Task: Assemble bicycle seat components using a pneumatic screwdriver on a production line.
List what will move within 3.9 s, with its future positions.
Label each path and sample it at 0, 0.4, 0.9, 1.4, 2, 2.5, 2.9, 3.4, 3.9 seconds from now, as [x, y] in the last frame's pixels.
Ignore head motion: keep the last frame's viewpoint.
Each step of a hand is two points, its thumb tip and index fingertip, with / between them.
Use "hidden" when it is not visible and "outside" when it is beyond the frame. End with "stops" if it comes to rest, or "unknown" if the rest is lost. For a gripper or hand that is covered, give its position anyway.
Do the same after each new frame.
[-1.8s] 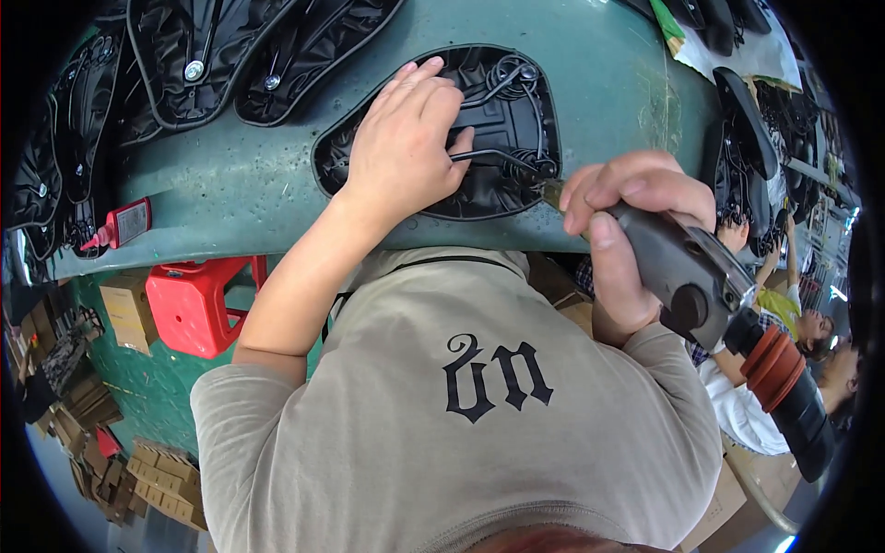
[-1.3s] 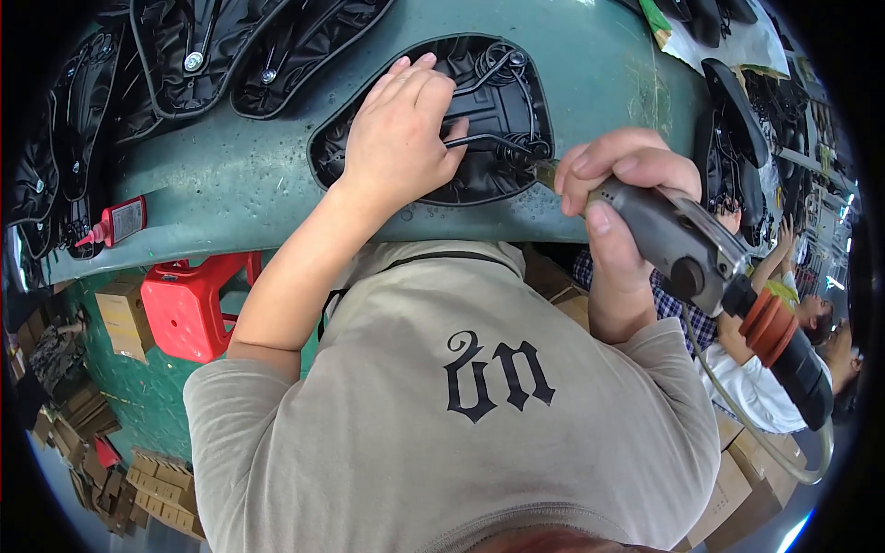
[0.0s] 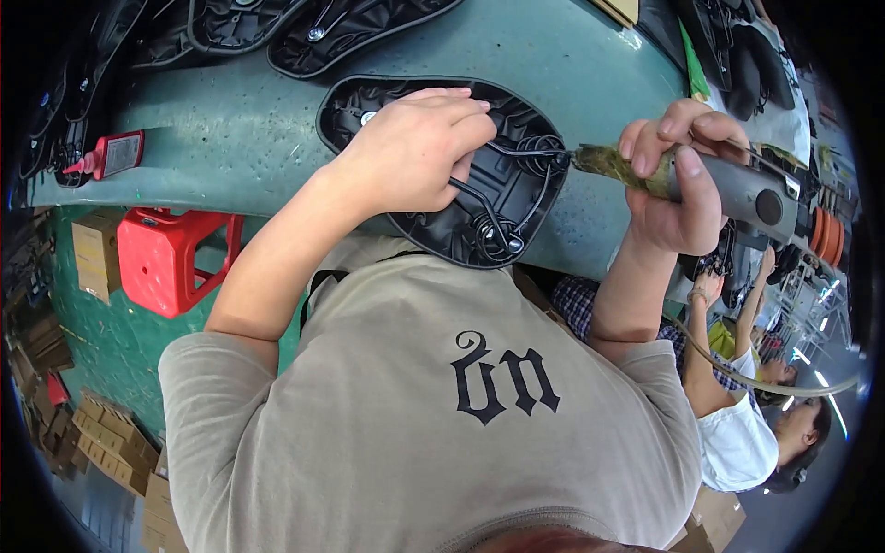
grey pneumatic screwdriver: [719, 187] [712, 173] [737, 232] [694, 231] [686, 220] [695, 219] [708, 244] [733, 291] [722, 253]
black bicycle seat: [454, 163] [442, 161] [488, 169] outside hidden [682, 78] stops
black bicycle seat: hidden hidden [698, 27] [698, 27] [698, 27] [681, 20] [632, 74] [564, 86] [555, 93]
left hand: [457, 147]/[478, 135] [456, 151]/[473, 141] [493, 161]/[503, 135] outside outside [666, 33]/[660, 29] [575, 86]/[573, 82] [528, 122]/[487, 114] [540, 124]/[505, 113]
right hand: [687, 161]/[710, 119] [673, 150]/[682, 120] [714, 197]/[737, 180] [678, 194]/[700, 195] [662, 184]/[690, 180] [668, 181]/[696, 181] [687, 209]/[710, 197] [698, 241]/[736, 233] [683, 210]/[707, 206]

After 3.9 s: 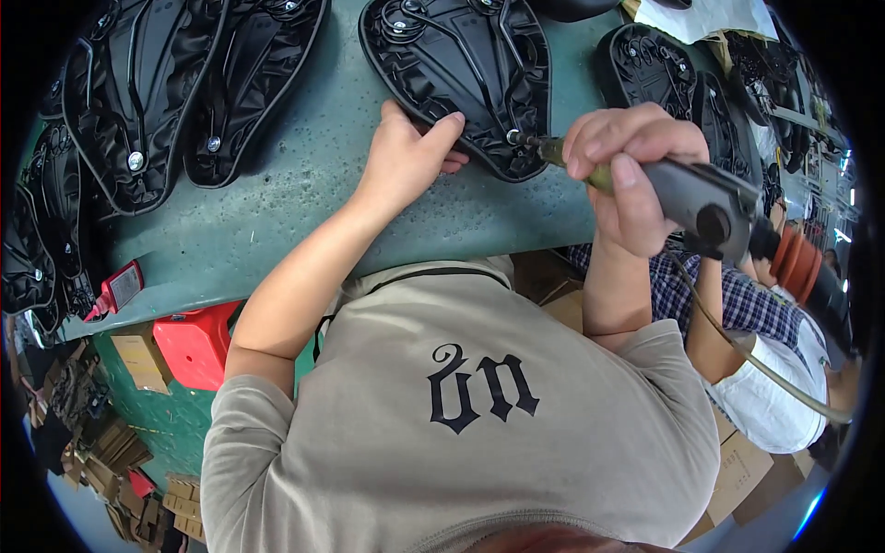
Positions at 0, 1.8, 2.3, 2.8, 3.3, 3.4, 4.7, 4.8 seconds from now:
grey pneumatic screwdriver: [684, 196] [645, 194] [707, 239] [623, 89] [572, 84] [617, 140] [661, 174] [664, 175]
black bicycle seat: [460, 76] [387, 149] [366, 196] [358, 198] [355, 196] [373, 197] hidden hidden
left hand: [458, 115]/[427, 116] [398, 160]/[375, 118] [330, 193]/[358, 154] [348, 193]/[364, 154] [345, 196]/[357, 159] [362, 199]/[370, 168] unknown
right hand: [613, 160]/[645, 142] [564, 176]/[590, 141] [715, 245]/[736, 155] [561, 86]/[521, 12] [516, 112]/[493, 49] [552, 130]/[529, 42] [623, 145]/[647, 131] [627, 149]/[651, 134]

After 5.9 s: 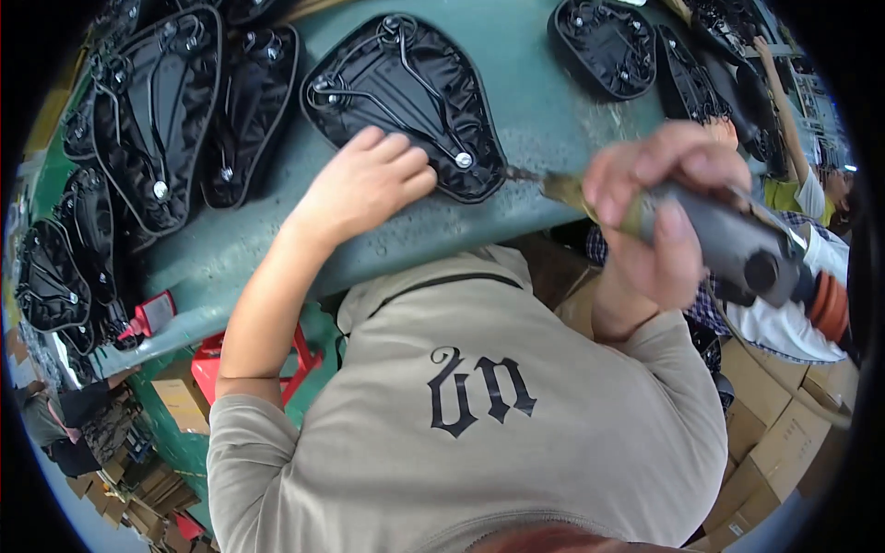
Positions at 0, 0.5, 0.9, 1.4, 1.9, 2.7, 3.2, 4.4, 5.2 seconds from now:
grey pneumatic screwdriver: [712, 238] [600, 206] [552, 177] [527, 211] [610, 227] [685, 180] [696, 215] [640, 186] [636, 180]
black bicycle seat: [404, 105] [413, 122] [422, 120] [437, 120] [371, 186] [390, 194] [399, 174] outside outside
left hand: [408, 190]/[417, 180] [399, 170]/[372, 165] [412, 165]/[379, 157] [383, 158]/[366, 142] [376, 204]/[343, 148] [370, 200]/[388, 159] [368, 172]/[381, 133] outside [580, 23]/[576, 10]
right hand: [664, 223]/[703, 166] [527, 186]/[559, 137] [480, 190]/[499, 154] [485, 226]/[462, 135] [621, 241]/[610, 134] [668, 183]/[665, 85] [643, 183]/[667, 155] [602, 162]/[630, 144] [590, 156]/[619, 136]

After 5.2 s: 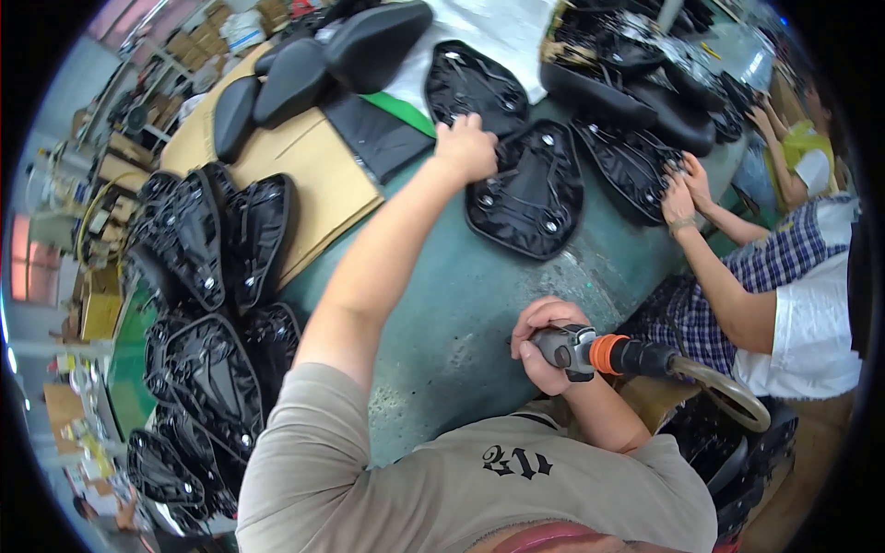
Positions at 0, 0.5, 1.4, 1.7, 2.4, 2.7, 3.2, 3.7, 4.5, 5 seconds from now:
grey pneumatic screwdriver: [564, 348] [593, 390] [326, 372] [251, 349] [378, 355] [459, 465] [467, 391] [501, 360] [486, 349] [422, 353]
black bicycle seat: [474, 91] [370, 228] [346, 265] stops
black bicycle seat: [526, 191] [526, 191] [434, 405] [410, 435] [412, 405] [409, 397] [423, 377] [431, 373] [422, 393] [424, 384]
left hand: [493, 165]/[485, 149] [405, 311]/[400, 300] [368, 414]/[362, 419] [358, 409]/[354, 403] [371, 419]/[371, 412] [378, 424]/[348, 399] [387, 393]/[378, 379] stops
right hand: [519, 348]/[531, 324] [541, 409]/[540, 365] [302, 395]/[289, 374] [278, 387]/[274, 361] [341, 403]/[328, 383] [414, 457]/[412, 411] [463, 379]/[407, 355] [502, 347]/[454, 320] [458, 354]/[435, 313] [405, 358]/[378, 327]

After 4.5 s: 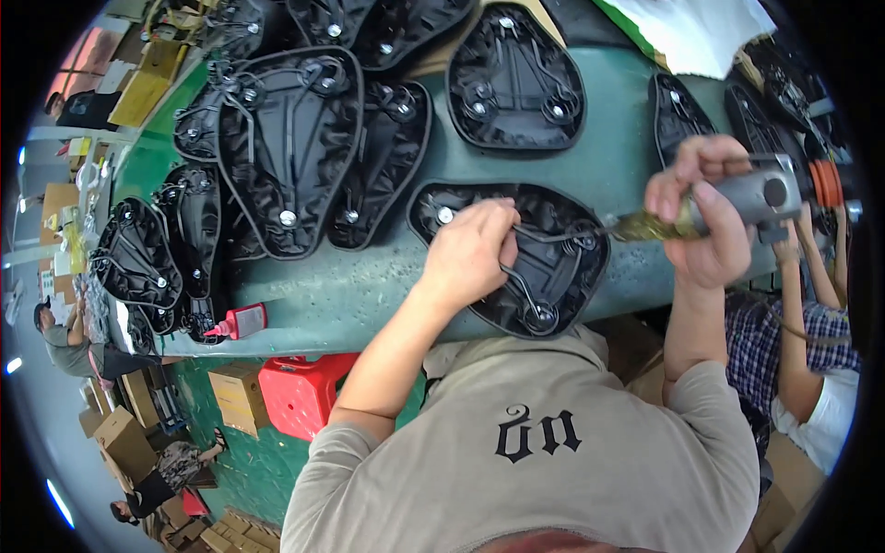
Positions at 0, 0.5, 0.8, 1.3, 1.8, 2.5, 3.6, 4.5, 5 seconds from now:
grey pneumatic screwdriver: [740, 198] [686, 165] [692, 190] [697, 195] [763, 278] [662, 290] [703, 252] [695, 251] [710, 248]
black bicycle seat: [517, 256] [514, 252] [517, 244] [523, 251] [506, 243] [496, 235] [546, 163] hidden hidden
left hand: [503, 231]/[507, 218] [502, 233]/[508, 213] [508, 226]/[513, 211] [510, 232]/[514, 220] [495, 253]/[485, 226] [493, 239]/[478, 215] [528, 179]/[505, 142] outside [452, 14]/outside
right hand: [704, 191]/[702, 141] [647, 166]/[638, 116] [673, 198]/[657, 144] [660, 194]/[637, 136] [759, 279]/[766, 206] [616, 286]/[621, 232] [657, 240]/[677, 213] [650, 235]/[666, 207] [673, 232]/[682, 202]

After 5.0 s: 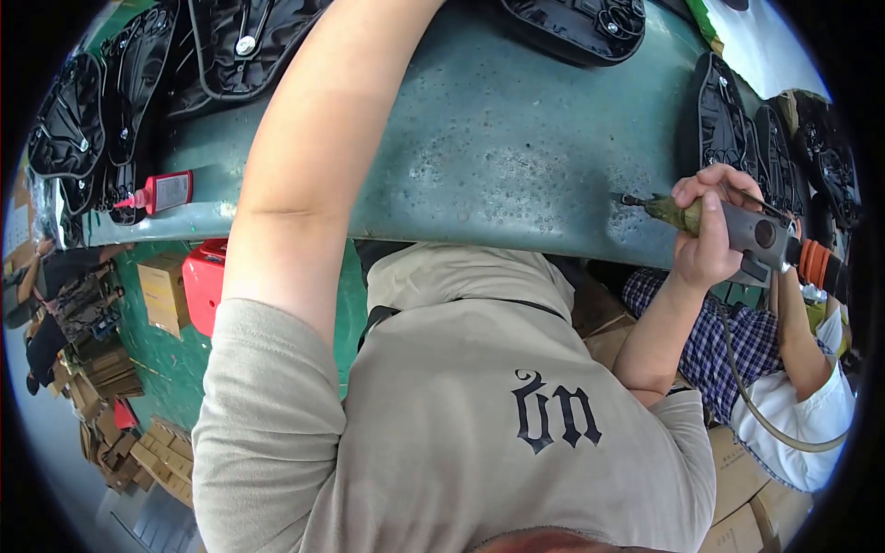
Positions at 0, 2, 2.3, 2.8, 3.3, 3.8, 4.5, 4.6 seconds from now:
grey pneumatic screwdriver: [740, 229] [708, 187] [740, 209] [756, 191] [746, 234] [753, 225] [770, 194] [795, 208]
black bicycle seat: [574, 28] outside [553, 80] [534, 114] stops
black bicycle seat: [252, 39] [252, 39] [252, 39] [252, 39] [252, 39] [252, 39] [234, 190] [233, 181]
left hand: outside outside [546, 93]/[536, 49] unknown
right hand: [706, 197]/[723, 172] [667, 164]/[700, 138] [697, 182]/[719, 159] [707, 148]/[738, 121] [712, 194]/[738, 177] [714, 182]/[738, 159] [718, 151]/[738, 111] [757, 156]/[779, 107]

